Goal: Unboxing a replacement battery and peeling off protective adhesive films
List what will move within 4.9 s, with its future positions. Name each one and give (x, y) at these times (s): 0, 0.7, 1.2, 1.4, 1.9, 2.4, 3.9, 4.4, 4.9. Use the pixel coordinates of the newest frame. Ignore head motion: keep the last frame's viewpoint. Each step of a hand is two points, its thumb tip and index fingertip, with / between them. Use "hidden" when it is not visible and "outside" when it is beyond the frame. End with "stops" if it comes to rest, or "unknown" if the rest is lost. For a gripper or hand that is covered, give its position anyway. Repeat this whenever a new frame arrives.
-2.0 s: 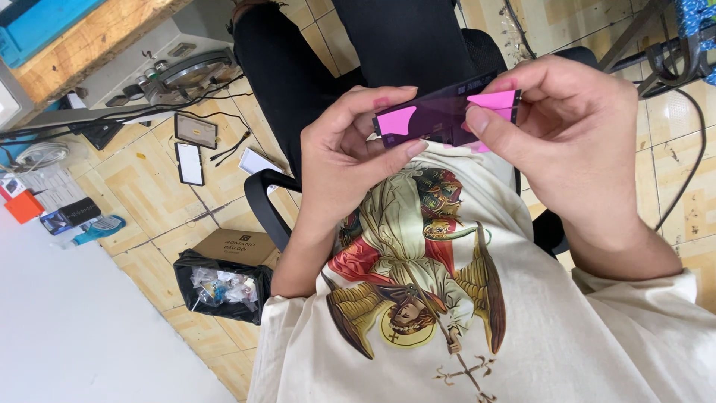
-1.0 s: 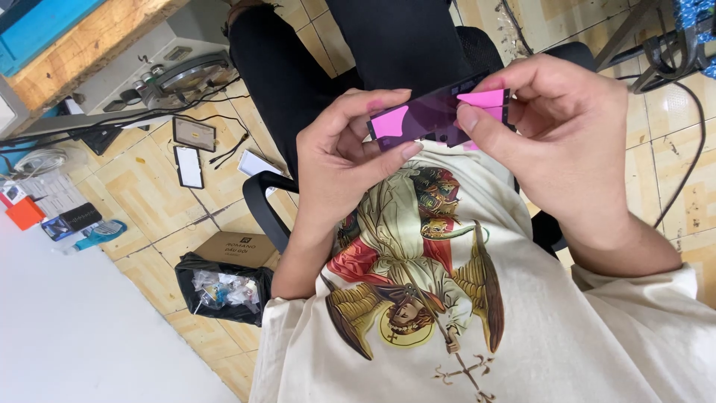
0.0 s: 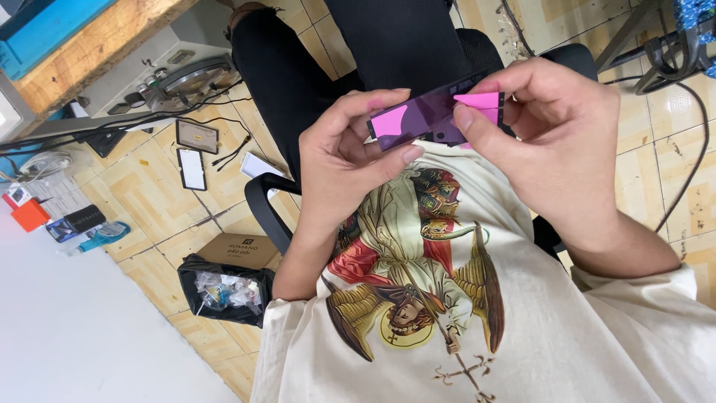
left hand: (416, 151)/(395, 100) (411, 142)/(392, 86) (410, 162)/(390, 103) (407, 161)/(386, 101) (405, 161)/(386, 101) (399, 148)/(391, 104) (389, 139)/(389, 108) (392, 137)/(396, 100) (391, 138)/(382, 96)
right hand: (454, 110)/(473, 95) (453, 107)/(468, 93) (450, 118)/(463, 100) (445, 117)/(461, 96) (449, 117)/(463, 100) (451, 122)/(464, 103) (450, 122)/(463, 104) stops

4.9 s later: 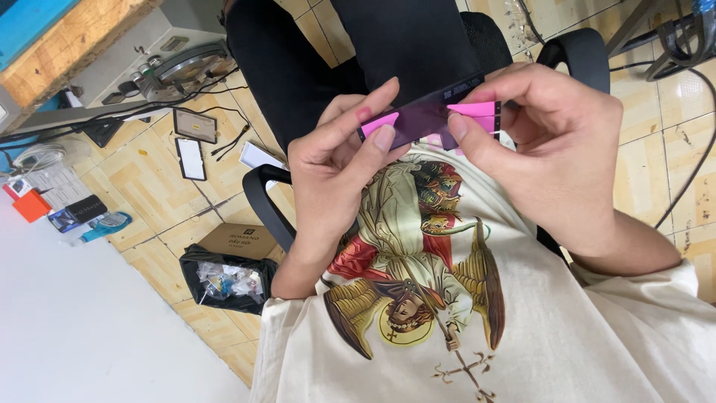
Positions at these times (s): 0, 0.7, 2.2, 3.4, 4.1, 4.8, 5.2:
black phone battery with pink adhesive film: (428, 116) (418, 118) (413, 120) (414, 119) (416, 116) (418, 118) (417, 122)
left hand: (391, 136)/(381, 93) (380, 124)/(334, 71) (379, 130)/(327, 77) (379, 128)/(323, 77) stops
right hand: (448, 119)/(465, 105) (459, 115)/(475, 90) (447, 101)/(477, 79) (445, 99)/(481, 69) (450, 104)/(516, 58) (453, 105)/(521, 66) (451, 109)/(529, 63)

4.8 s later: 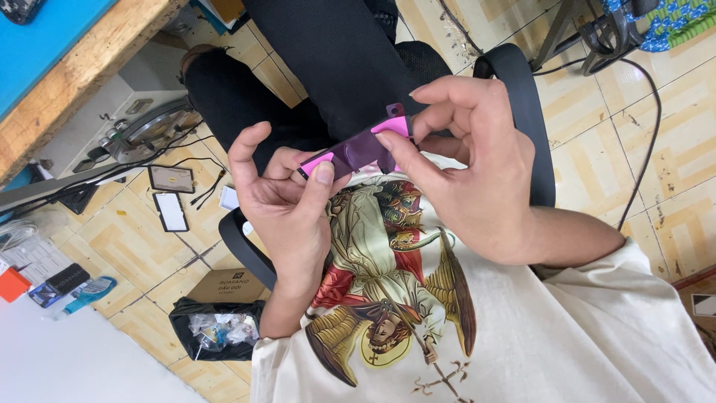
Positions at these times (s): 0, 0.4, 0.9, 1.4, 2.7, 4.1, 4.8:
black phone battery with pink adhesive film: (357, 151) (357, 154) (348, 144) (334, 138) (324, 130) (346, 160) (334, 182)
left hand: (326, 163)/(265, 132) (325, 162)/(266, 129) (312, 153)/(252, 120) (294, 153)/(244, 124) (297, 159)/(228, 164) (315, 170)/(266, 135) (329, 167)/(264, 112)
right hand: (383, 136)/(430, 97) (382, 140)/(435, 93) (381, 173)/(385, 127) (373, 181)/(375, 112) (391, 135)/(373, 92) (353, 159)/(355, 129) (347, 173)/(335, 160)

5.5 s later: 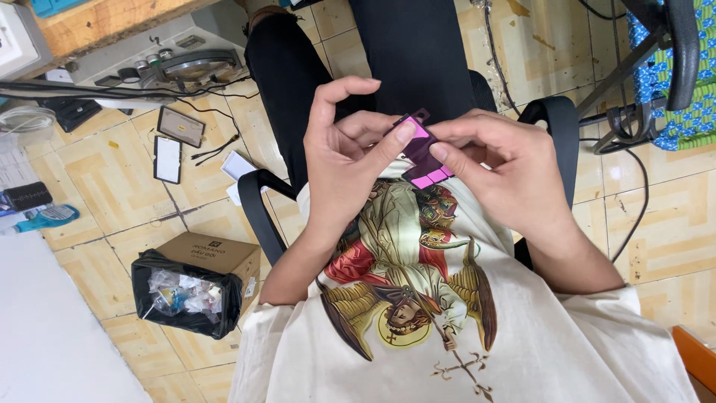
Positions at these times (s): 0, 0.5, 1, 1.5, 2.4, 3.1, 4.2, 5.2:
black phone battery with pink adhesive film: (420, 151) (420, 156) (422, 153) (453, 89) (420, 160) (418, 164) (425, 152) (427, 142)
left hand: (410, 130)/(373, 90) (409, 141)/(369, 112) (416, 132)/(424, 124) (442, 155)/(377, 77) (401, 164)/(379, 135) (384, 166)/(376, 158) (395, 152)/(373, 126) (402, 156)/(412, 150)
right hand: (431, 149)/(427, 133) (436, 156)/(435, 142) (437, 150)/(437, 135) (465, 102)/(510, 31) (457, 174)/(438, 147) (455, 167)/(428, 145) (459, 155)/(444, 136) (464, 126)/(439, 139)

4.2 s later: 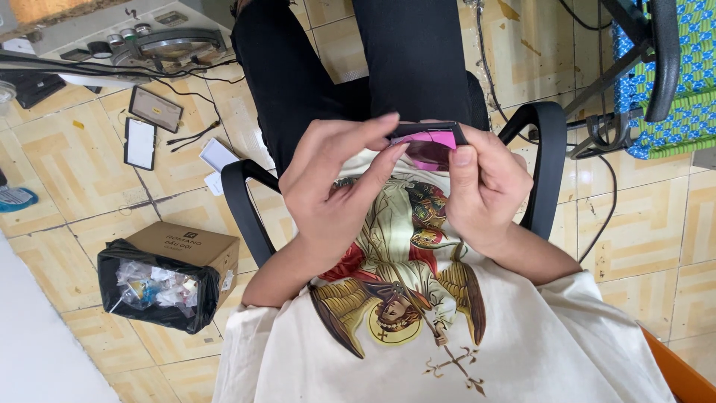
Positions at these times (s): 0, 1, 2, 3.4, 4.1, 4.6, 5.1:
black phone battery with pink adhesive film: (430, 146) (432, 136) (443, 133) (433, 141) (429, 140) stops
left hand: (401, 144)/(381, 115) (408, 149)/(418, 142) (418, 142)/(430, 144) (410, 129)/(398, 121) (404, 129)/(395, 121) stops
right hand: (463, 150)/(446, 131) (469, 121)/(443, 133) (479, 120)/(453, 113) (463, 123)/(435, 116) (461, 123)/(432, 119) (462, 123)/(437, 118) (459, 125)/(437, 115)

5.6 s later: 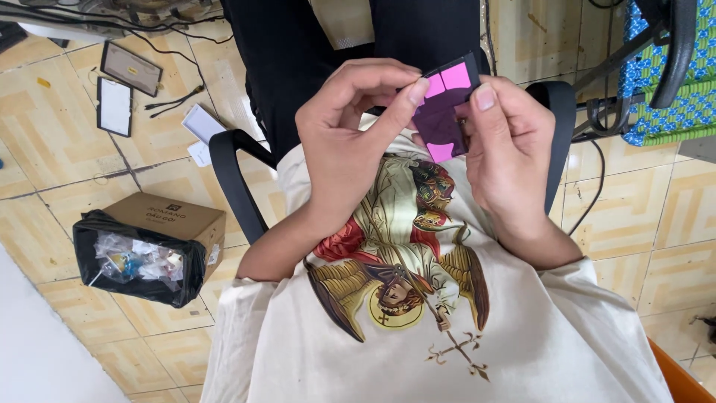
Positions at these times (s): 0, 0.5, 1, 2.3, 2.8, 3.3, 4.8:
black phone battery with pink adhesive film: (442, 109) (440, 110) (442, 106) (435, 126) (441, 136) (457, 114) (430, 132)
left hand: (420, 91)/(414, 81) (419, 87)/(403, 57) (413, 86)/(392, 31) (412, 90)/(436, 48) (433, 98)/(457, 57) (448, 107)/(405, 13) (417, 134)/(431, 61)
right hand: (485, 91)/(457, 84) (482, 95)/(452, 82) (427, 112)/(442, 92) (428, 147)/(441, 127) (439, 156)/(446, 133) (459, 102)/(459, 91) (454, 129)/(470, 111)

